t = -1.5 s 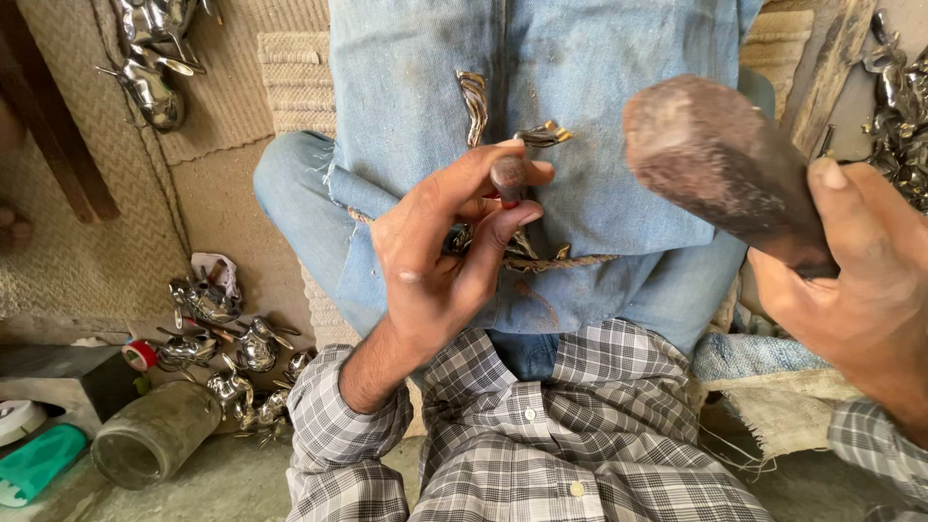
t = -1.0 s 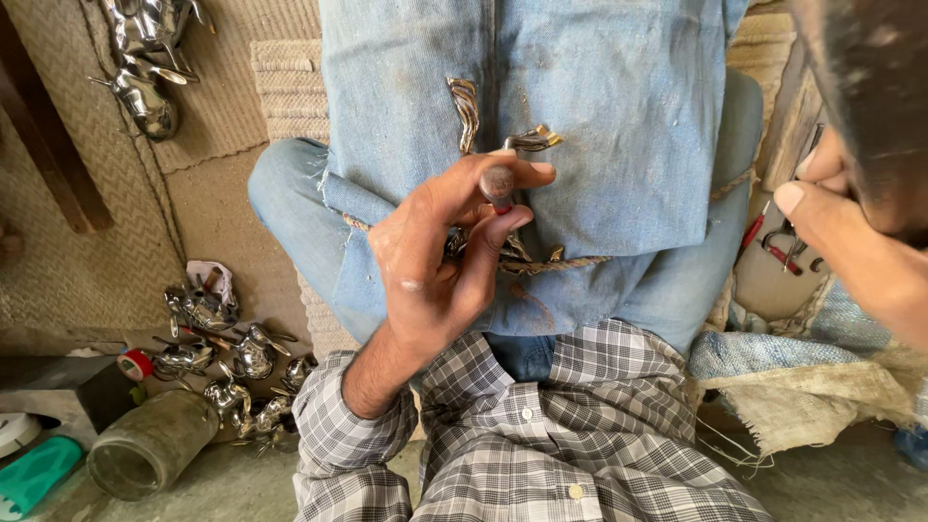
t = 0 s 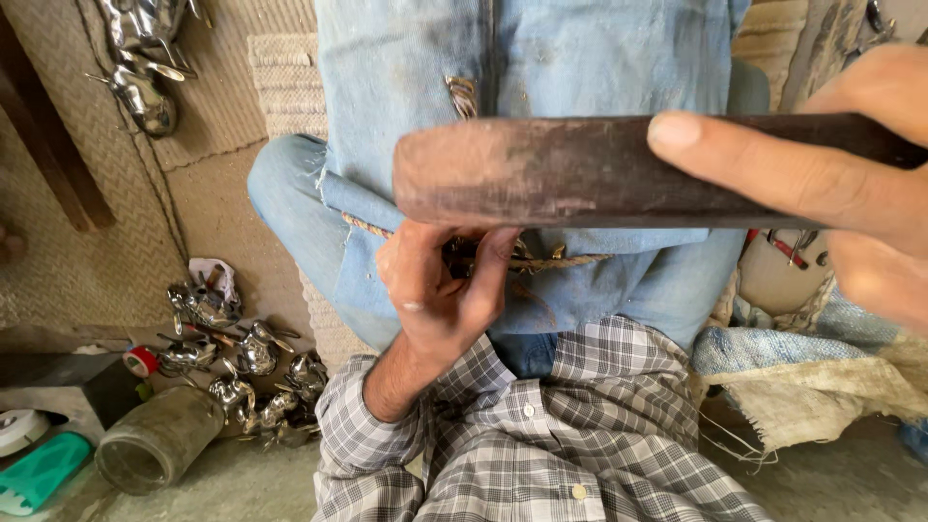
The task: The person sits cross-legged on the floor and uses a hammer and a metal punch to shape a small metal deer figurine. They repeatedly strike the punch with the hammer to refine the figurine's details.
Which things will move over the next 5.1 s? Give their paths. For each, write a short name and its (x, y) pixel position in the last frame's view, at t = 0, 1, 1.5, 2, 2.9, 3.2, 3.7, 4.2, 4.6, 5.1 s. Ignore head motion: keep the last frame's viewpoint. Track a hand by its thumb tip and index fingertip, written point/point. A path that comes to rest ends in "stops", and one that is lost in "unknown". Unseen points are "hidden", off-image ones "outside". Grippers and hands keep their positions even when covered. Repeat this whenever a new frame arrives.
dark wooden mallet: (638, 171) (629, 168) (610, 176) (608, 86) (628, 175) (633, 146) (648, 111) (670, 138) (699, 78) (691, 101)
metal punch with red band: hidden hidden hidden (466, 207) (485, 215) (490, 218) (503, 205) (506, 212) (518, 215) (501, 229)
left hand: (511, 224)/(482, 209) (495, 232)/(454, 207) (484, 235)/(434, 208) (499, 218)/(455, 177) (492, 241)/(438, 214) (512, 229)/(466, 220) (523, 222)/(496, 171) (519, 222)/(502, 168) (529, 228)/(520, 184) (516, 236)/(508, 201)
right hand: (792, 208)/(730, 192) (789, 168)/(747, 192) (814, 210)/(696, 166) (847, 144)/(728, 100) (796, 169)/(680, 138) (819, 186)/(707, 98) (868, 161)/(712, 124) (837, 157)/(743, 107) (837, 171)/(774, 123) (862, 168)/(829, 140)

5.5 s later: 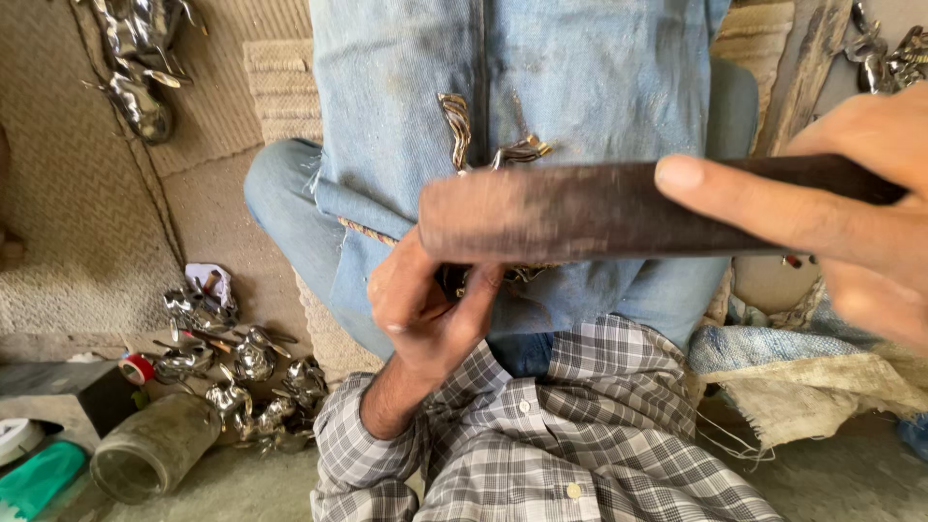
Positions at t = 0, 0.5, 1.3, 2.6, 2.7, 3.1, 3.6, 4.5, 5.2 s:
dark wooden mallet: (645, 210) (890, 128) (736, 201) (838, 148) (845, 146) hidden hidden hidden hidden
metal punch with red band: (506, 233) (525, 231) (506, 215) (444, 350) outside (457, 396) (422, 270) (466, 368) (503, 305)
shiny metal deer figurine with long tail: (478, 165) (478, 165) (478, 165) (478, 165) (478, 165) (478, 165) (478, 165) (480, 236) (538, 237)
thin twisted rope: (525, 268) (525, 268) (525, 268) (525, 268) (525, 268) (525, 268) (499, 267) (495, 377) (532, 330)
left hand: (495, 250)/(465, 227) (532, 242)/(535, 202) (517, 237)/(511, 176) (454, 371)/(480, 344) outside/(550, 516) outside (426, 265)/(423, 226) (468, 364)/(472, 357) (489, 310)/(503, 282)
right hand: (781, 220)/(722, 180) (809, 224)/(822, 211) (771, 266)/(810, 200) (789, 216)/(903, 148) (770, 212)/(879, 164) (714, 276)/(734, 233) (567, 261)/(556, 246) (484, 257)/(464, 263) (571, 282)/(551, 274)

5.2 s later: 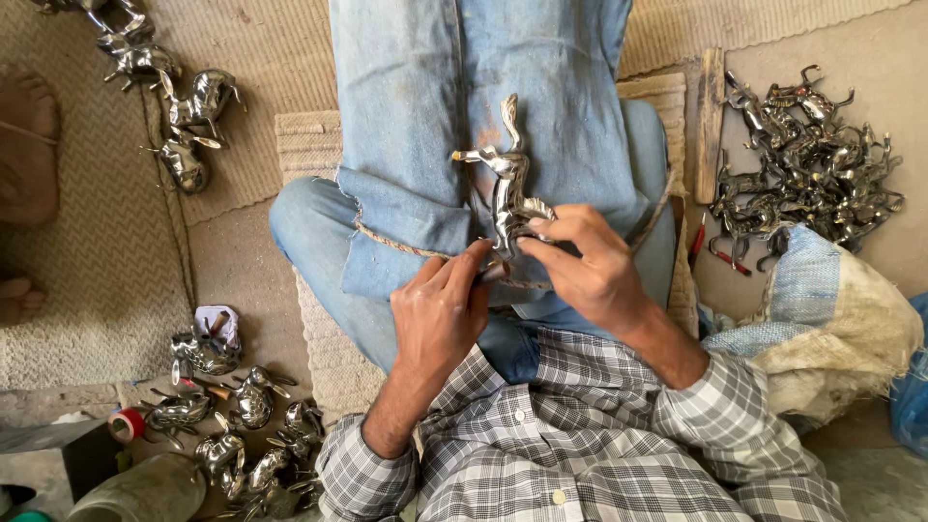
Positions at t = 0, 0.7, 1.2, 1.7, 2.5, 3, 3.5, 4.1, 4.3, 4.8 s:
dark wooden mallet: hidden hidden hidden hidden hidden (679, 236) (752, 218) (767, 247) (765, 248) (761, 253)
metal punch with red band: (490, 273) (490, 269) (420, 241) (287, 252) (420, 195) (515, 122) (534, 122) (536, 120) (540, 119) (545, 121)
shiny metal deer figurine with long tail: (509, 188) (507, 187) (532, 178) stops
thin twisted rope: (515, 284) (503, 274) (527, 225) (540, 222) stops
left hand: (479, 281)/(488, 249) (473, 269)/(481, 242) (419, 240)/(421, 232) (299, 247)/(282, 228) (441, 209)/(409, 176) (530, 143)/(510, 98) (543, 140)/(540, 100) (545, 138)/(543, 87) (549, 142)/(545, 84) (552, 141)/(556, 82)
right hand: (543, 255)/(526, 241) (527, 260)/(516, 242) (641, 208)/(662, 212) (672, 241)/(699, 204) (736, 222)/(766, 208) (668, 288)/(682, 246) (692, 299)/(704, 237) (679, 293)/(703, 243) (677, 288)/(705, 244) (677, 279)/(713, 227)

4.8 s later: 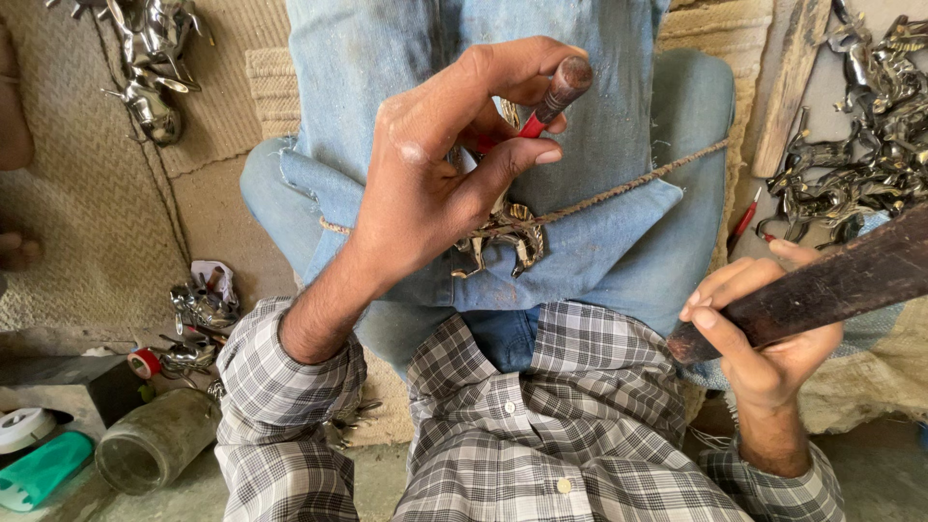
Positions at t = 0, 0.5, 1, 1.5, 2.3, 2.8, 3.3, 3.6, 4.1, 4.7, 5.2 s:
dark wooden mallet: (826, 287) (827, 281) (825, 264) (840, 209) (730, 123) (864, 130) (849, 127) (728, 139) (833, 192) (806, 227) (764, 199)
metal punch with red band: (539, 119) (543, 130) (570, 121) (581, 114) (578, 124) (573, 126) (560, 132) (573, 147) (598, 162) (610, 194) (579, 131)
left hand: (551, 143)/(556, 66) (558, 151)/(560, 86) (574, 145)/(605, 74) (563, 139)/(616, 70) (552, 136)/(608, 74) (550, 140)/(600, 88) (555, 147)/(590, 94) (546, 157)/(599, 109) (578, 177)/(634, 127) (583, 209)/(675, 174) (571, 144)/(626, 81)
right hand: (707, 300)/(769, 242) (701, 301)/(758, 265) (693, 294)/(718, 303) (741, 258)/(792, 211) (767, 199)/(817, 147) (785, 184)/(793, 184) (771, 197)/(794, 151) (777, 221)/(822, 160) (740, 258)/(865, 187) (693, 277)/(816, 236) (689, 268)/(789, 206)

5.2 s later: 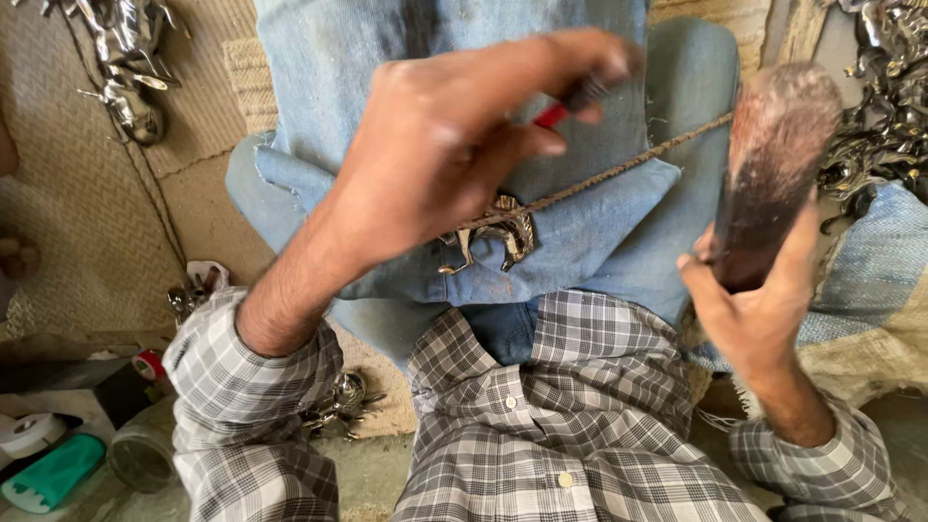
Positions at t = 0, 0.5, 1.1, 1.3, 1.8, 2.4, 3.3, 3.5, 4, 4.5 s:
dark wooden mallet: (771, 174) (881, 221) (786, 92) (851, 81) (879, 59) (650, 75) (748, 105) (711, 116) (712, 114) (803, 110)
metal punch with red band: (563, 109) (538, 117) (541, 132) (530, 121) (507, 129) (459, 148) (521, 168) (540, 161) (555, 134) (579, 136)
left hand: (555, 124)/(611, 49) (531, 141)/(556, 68) (528, 140)/(555, 79) (518, 139)/(534, 85) (504, 142)/(502, 98) (484, 143)/(435, 116) (507, 160)/(516, 138) (515, 164)/(538, 139) (547, 149)/(578, 102) (561, 151)/(621, 89)
right hand: (692, 250)/(799, 181) (823, 214)/(855, 208) (833, 175)/(861, 189) (844, 174)/(871, 187) (843, 164)/(877, 153) (816, 159)/(856, 121) (785, 184)/(816, 121) (790, 192)/(823, 129) (735, 202)/(826, 96) (713, 219)/(832, 88)

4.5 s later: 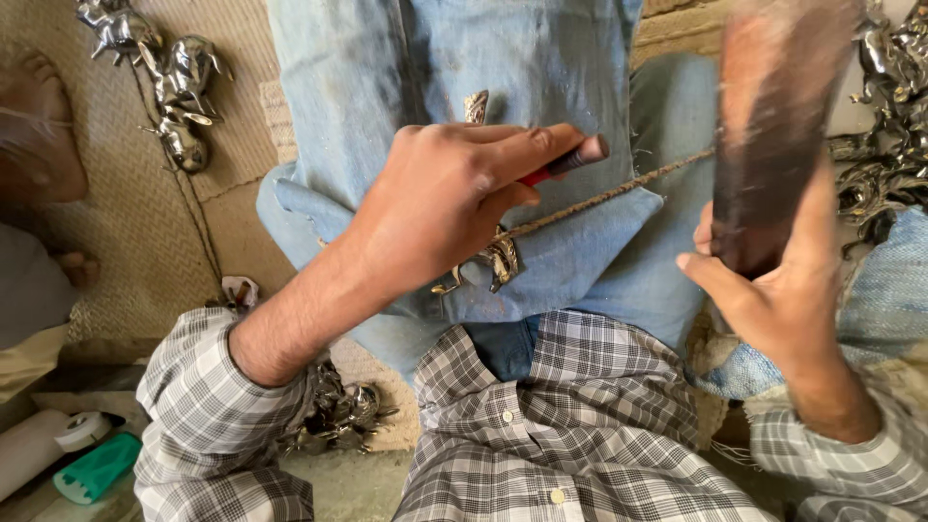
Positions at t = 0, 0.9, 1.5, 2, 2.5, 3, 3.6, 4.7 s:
dark wooden mallet: (771, 142) (718, 179) (826, 80) (625, 98) (607, 85) (581, 127) (592, 45) (619, 140)
metal punch with red band: (548, 170) (485, 148) (480, 153) (450, 161) (439, 184) (439, 190) (425, 179) (470, 188)
left hand: (535, 183)/(582, 128) (501, 173)/(514, 107) (491, 176)/(487, 108) (470, 169)/(445, 114) (465, 180)/(427, 148) (463, 192)/(418, 143) (455, 192)/(407, 137) (487, 196)/(476, 149)
right hand: (692, 245)/(797, 121) (684, 257)/(761, 172) (728, 169)/(759, 126) (789, 120)/(676, 41) (782, 123)/(667, 65) (740, 124)/(613, 72) (760, 116)/(671, 47) (766, 166)/(683, 92)

